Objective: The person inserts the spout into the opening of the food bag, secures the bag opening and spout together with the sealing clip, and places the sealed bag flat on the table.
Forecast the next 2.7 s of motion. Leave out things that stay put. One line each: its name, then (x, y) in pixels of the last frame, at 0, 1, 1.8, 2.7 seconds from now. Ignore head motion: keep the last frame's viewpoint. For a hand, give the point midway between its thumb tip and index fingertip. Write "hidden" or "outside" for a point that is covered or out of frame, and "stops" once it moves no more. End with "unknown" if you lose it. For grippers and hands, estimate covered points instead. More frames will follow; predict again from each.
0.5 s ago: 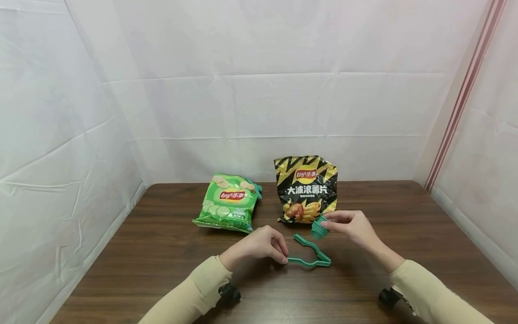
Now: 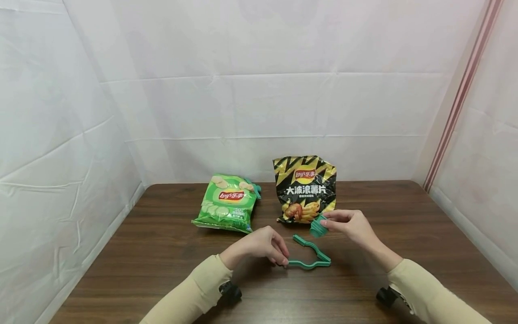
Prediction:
teal plastic spout: (319, 227) (323, 219) (323, 218) (325, 216)
left hand: (281, 255) (282, 236) (278, 193) (272, 161)
right hand: (315, 216) (319, 210) (321, 207) (323, 206)

